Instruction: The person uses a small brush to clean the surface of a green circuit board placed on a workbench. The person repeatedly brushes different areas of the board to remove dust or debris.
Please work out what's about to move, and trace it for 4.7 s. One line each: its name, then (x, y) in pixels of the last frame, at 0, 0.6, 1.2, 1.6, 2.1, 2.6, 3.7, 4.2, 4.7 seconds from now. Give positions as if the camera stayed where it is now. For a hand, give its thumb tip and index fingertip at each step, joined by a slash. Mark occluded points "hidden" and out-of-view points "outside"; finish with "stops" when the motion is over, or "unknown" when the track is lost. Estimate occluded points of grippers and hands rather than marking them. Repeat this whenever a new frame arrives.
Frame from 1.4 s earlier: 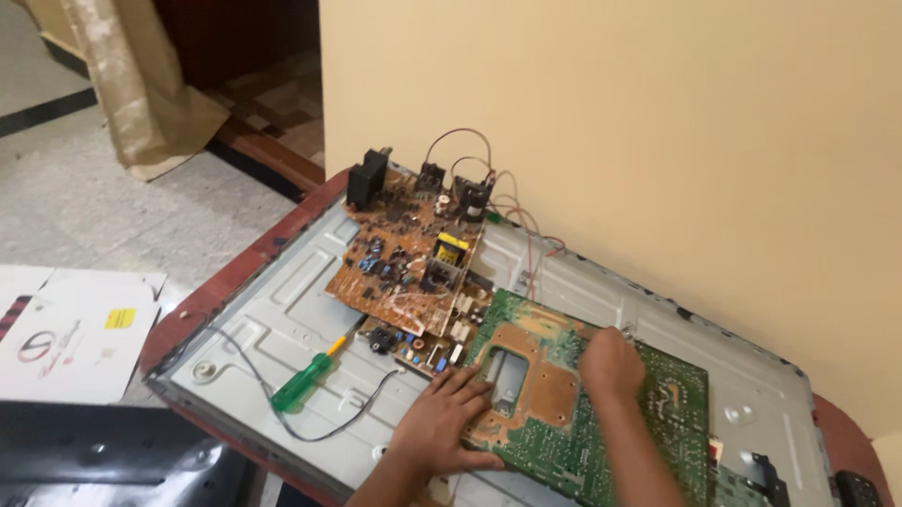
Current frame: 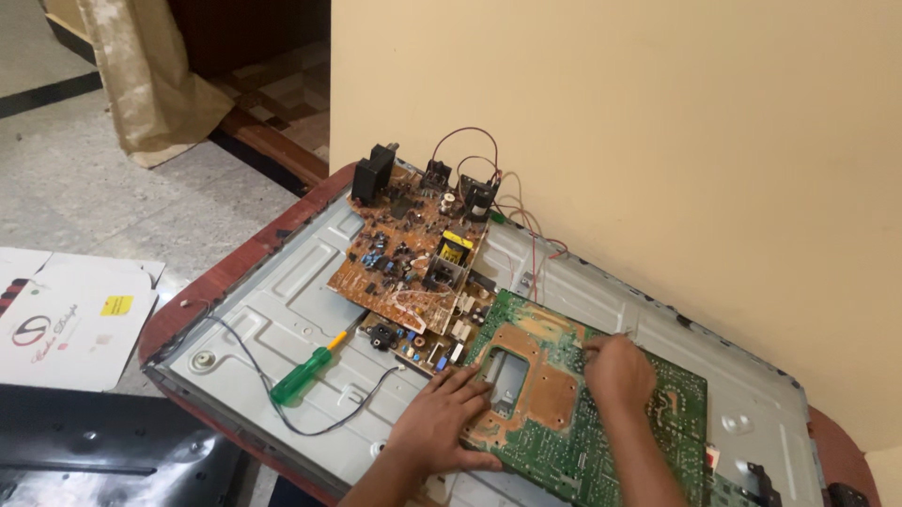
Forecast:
small white-tipped scraper tool: (589, 351) (584, 346) (589, 348) (588, 347) (579, 348) (610, 349) hidden hidden hidden
right hand: (595, 351)/(590, 345) (594, 351)/(591, 343) (597, 350)/(590, 342) (592, 347)/(590, 338) (584, 352)/(582, 344) (603, 357)/(609, 342) (575, 375)/(568, 361) (582, 372)/(560, 360) (572, 364)/(560, 359)

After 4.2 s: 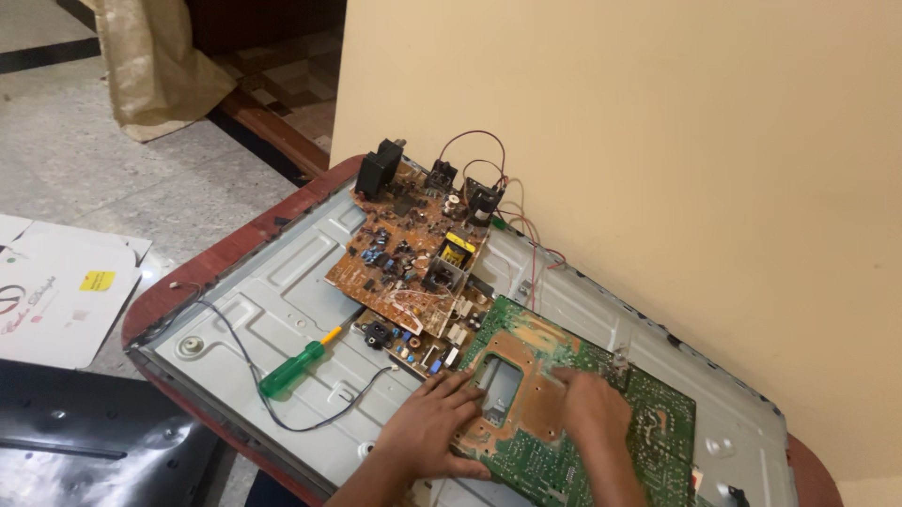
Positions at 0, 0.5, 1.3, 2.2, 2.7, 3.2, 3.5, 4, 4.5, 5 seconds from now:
right hand: (576, 387)/(554, 372) (566, 378)/(554, 371) (566, 377)/(555, 369) (566, 376)/(552, 364) (560, 383)/(549, 373) (568, 390)/(557, 381) (568, 390)/(554, 379) (570, 410)/(564, 401) (588, 412)/(570, 394) (593, 405)/(579, 392)

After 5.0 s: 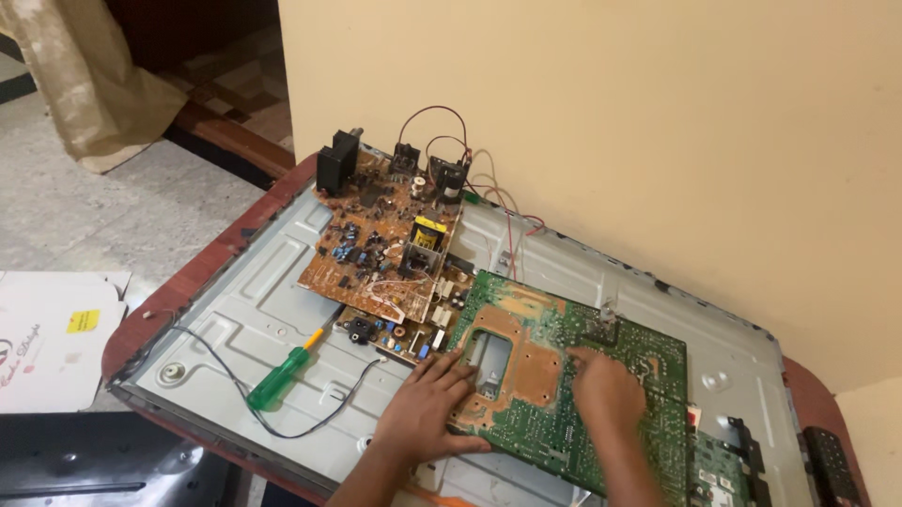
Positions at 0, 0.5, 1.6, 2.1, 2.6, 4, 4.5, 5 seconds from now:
right hand: (585, 363)/(570, 353) (589, 369)/(574, 355) (588, 363)/(575, 352) (593, 360)/(582, 349) (587, 369)/(574, 355) (578, 352)/(570, 346) (593, 361)/(576, 355) (572, 349)/(560, 343)

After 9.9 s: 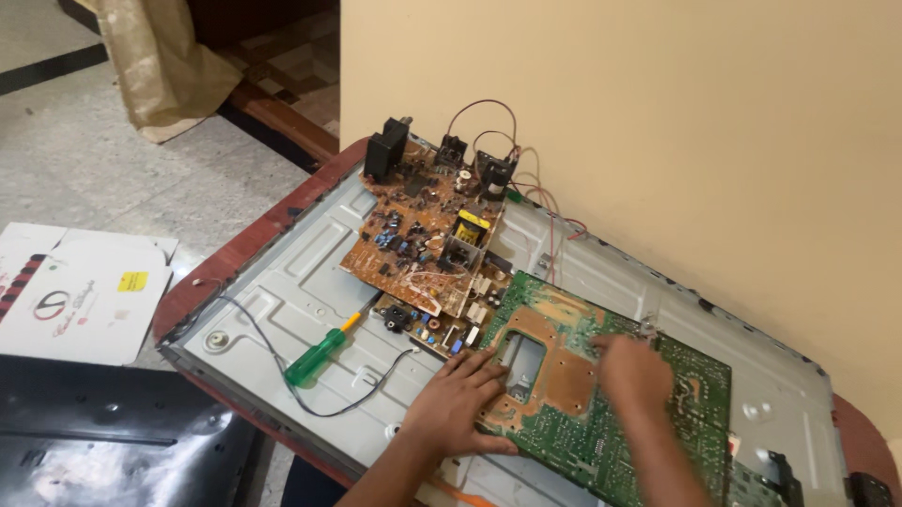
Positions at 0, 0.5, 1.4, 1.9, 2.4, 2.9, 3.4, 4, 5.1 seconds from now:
orange toothbrush: (472, 500) (472, 500) (472, 500) (472, 500) (472, 500) (472, 500) (472, 500) (472, 500) (556, 403)
right hand: (605, 351)/(591, 341) (582, 362)/(570, 348) (596, 354)/(579, 341) (591, 353)/(579, 345) (590, 361)/(579, 353) (586, 351)/(576, 344) (592, 349)/(576, 334) (606, 386)/(592, 371) (576, 426)/(585, 398)

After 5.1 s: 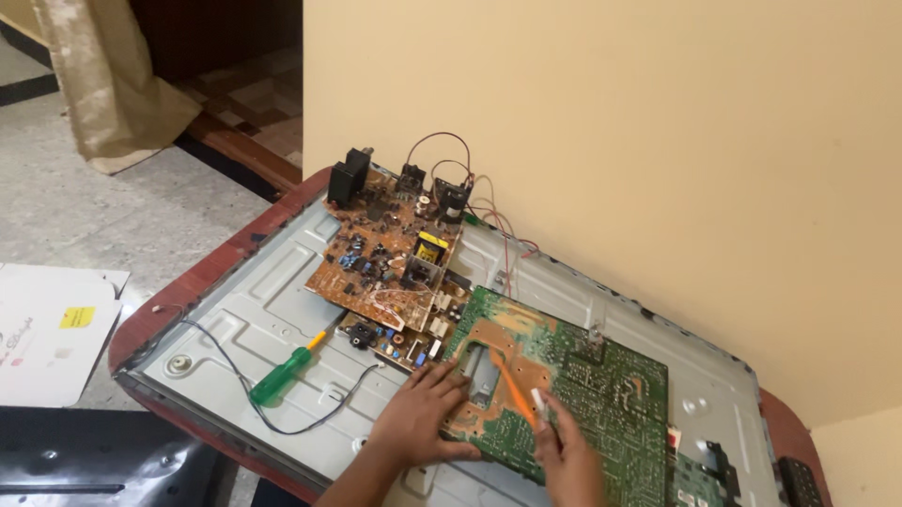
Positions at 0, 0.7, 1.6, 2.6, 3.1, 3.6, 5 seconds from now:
orange toothbrush: (517, 396) (543, 379) (618, 372) (592, 408) (631, 378) (562, 370) hidden
small white-tipped scraper tool: (540, 406) (566, 390) (650, 387) (628, 434) (666, 399) (596, 400) hidden
right hand: (538, 421)/(545, 396) (568, 400)/(574, 392) (619, 395)/(625, 395) (604, 426)/(610, 428) (633, 408)/(641, 416) (594, 383)/(603, 387) (473, 484)/(470, 469)

